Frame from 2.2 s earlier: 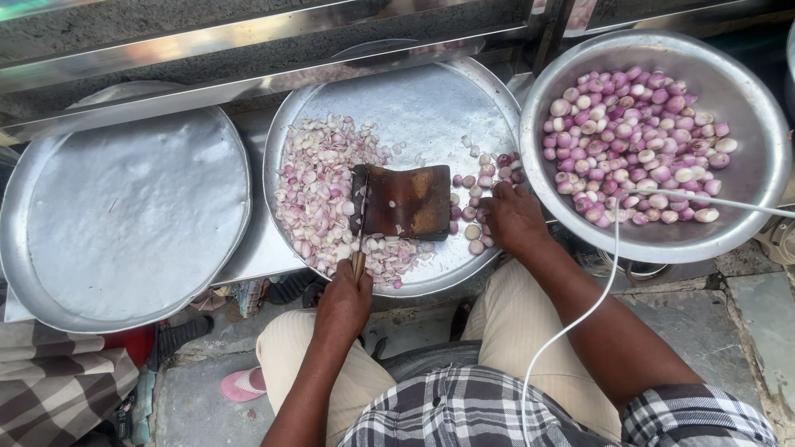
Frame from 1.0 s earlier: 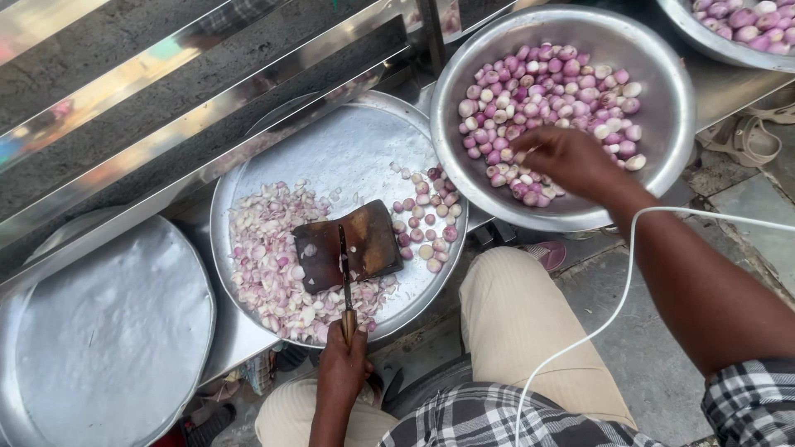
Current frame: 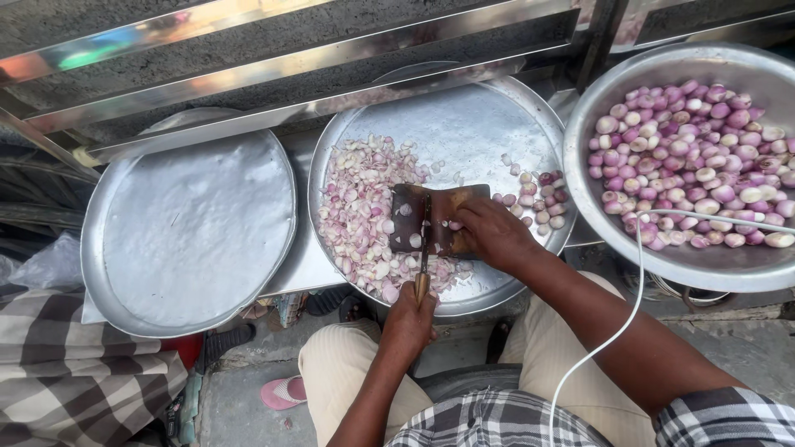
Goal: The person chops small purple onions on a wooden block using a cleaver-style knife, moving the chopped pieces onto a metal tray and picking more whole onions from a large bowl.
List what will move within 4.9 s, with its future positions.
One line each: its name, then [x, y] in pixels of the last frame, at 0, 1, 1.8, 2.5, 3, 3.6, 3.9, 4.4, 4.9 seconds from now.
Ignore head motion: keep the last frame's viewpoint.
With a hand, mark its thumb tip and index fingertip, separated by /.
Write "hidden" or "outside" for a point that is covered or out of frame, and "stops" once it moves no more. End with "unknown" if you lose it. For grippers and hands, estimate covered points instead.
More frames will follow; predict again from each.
wooden-handled knife: [425, 252] [437, 235] [433, 236] [446, 246] [440, 240] [438, 244] [439, 239] [436, 242] [444, 237]
small peeled purple onion: [456, 225] hidden hidden [448, 214] [449, 217] [443, 214] hidden hidden hidden
left hand: [433, 292]/[425, 295] [445, 279]/[433, 280] [442, 275]/[433, 273] [459, 274]/[449, 272] [452, 272]/[441, 269] [449, 276]/[435, 272] [452, 275]/[438, 273] [451, 272]/[443, 269] [454, 265]/[451, 264]
right hand: [460, 231]/[456, 214] [459, 219]/[457, 219] [454, 213]/[448, 212] stops

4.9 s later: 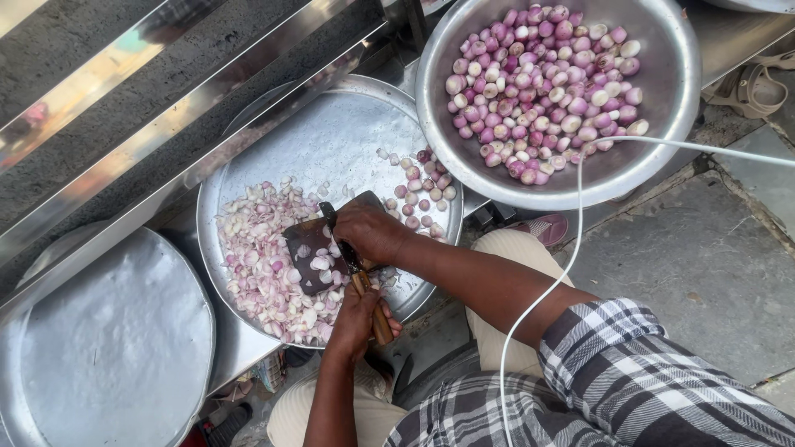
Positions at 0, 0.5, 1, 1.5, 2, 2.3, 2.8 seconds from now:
wooden-handled knife: [353, 266] [354, 272] [335, 291] [334, 295] [336, 294] [338, 289] [334, 300]
left hand: [373, 288]/[372, 287] [374, 302]/[364, 305] [357, 320]/[348, 324] [355, 328]/[346, 320] [361, 315]/[352, 308] stops
right hand: [347, 240]/[339, 241] [345, 231]/[335, 215] [478, 108]/[467, 100] [480, 112]/[470, 103] [494, 105]/[487, 82] [549, 101]/[545, 89] outside

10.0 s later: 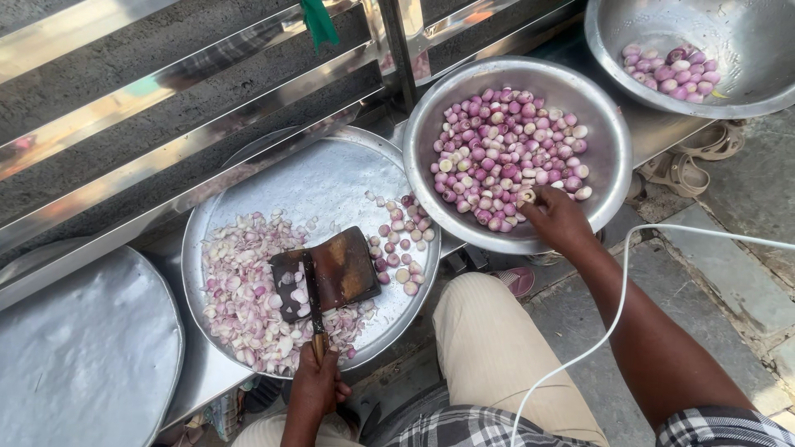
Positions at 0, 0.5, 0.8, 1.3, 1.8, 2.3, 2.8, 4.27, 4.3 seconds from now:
wooden-handled knife: [316, 315] [317, 315] [311, 310] [323, 307] [338, 293] [341, 301] [340, 299] [279, 342] [279, 342]
small purple onion with dark spot: [527, 196] [467, 239] [381, 279] [335, 278] [338, 279] [341, 279] [360, 270] [318, 291] [319, 291]
left hand: [335, 348]/[330, 352] [336, 349]/[329, 345] [335, 344]/[328, 346] [341, 341]/[336, 344] [357, 336]/[344, 336] [359, 336]/[351, 331] [355, 334]/[351, 326] [306, 378]/[301, 378] [307, 378]/[301, 378]
right hand: [523, 207]/[529, 201] [473, 237]/[462, 227] [381, 287]/[371, 266] [341, 286]/[333, 276] [342, 282]/[337, 271] [343, 284]/[337, 269] [370, 269]/[360, 258] [323, 302]/[305, 279] [323, 302]/[306, 279]

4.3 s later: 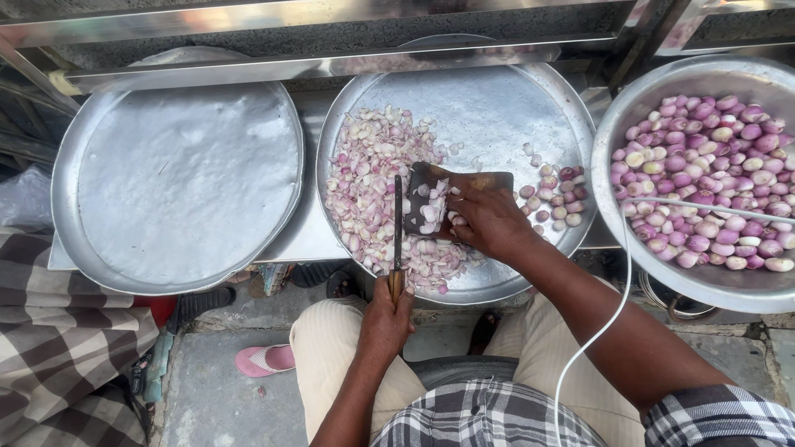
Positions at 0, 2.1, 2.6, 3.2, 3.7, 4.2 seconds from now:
wooden-handled knife: [397, 245] hidden hidden [308, 202] [346, 219] [428, 243]
right hand: [456, 231]/[449, 200] outside [580, 407]/[581, 402] [751, 290]/[757, 276] [555, 184]/[550, 175] [530, 185]/[528, 171]

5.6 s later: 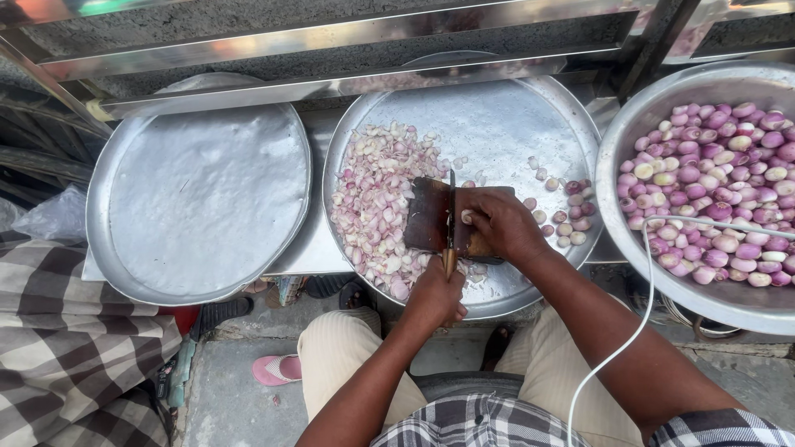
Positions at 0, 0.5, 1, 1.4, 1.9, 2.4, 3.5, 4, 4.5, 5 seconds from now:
wooden-handled knife: [451, 236] [458, 243] [457, 245] [457, 244] [462, 248] [442, 244] [458, 247] [419, 238] [436, 252] [450, 242]
small peeled purple onion: [529, 204] [529, 204] [529, 204] [529, 204] [529, 204] [529, 204] [529, 204] [522, 201] [497, 196] [464, 221]
left hand: [460, 272]/[451, 272] [464, 283]/[448, 281] [463, 284]/[447, 280] [466, 284]/[450, 277] [469, 284]/[458, 277] [452, 280]/[438, 279] [469, 285]/[456, 281] [430, 279]/[418, 279] [445, 286]/[431, 285] [458, 277]/[444, 277]
right hand: [470, 218]/[471, 209] [467, 222]/[463, 214] [467, 220]/[463, 215] [468, 222]/[467, 218] [471, 222]/[468, 216] [474, 223]/[460, 217] [469, 224]/[465, 219] [525, 202]/[522, 191] [502, 205]/[505, 194] [467, 221]/[464, 210]

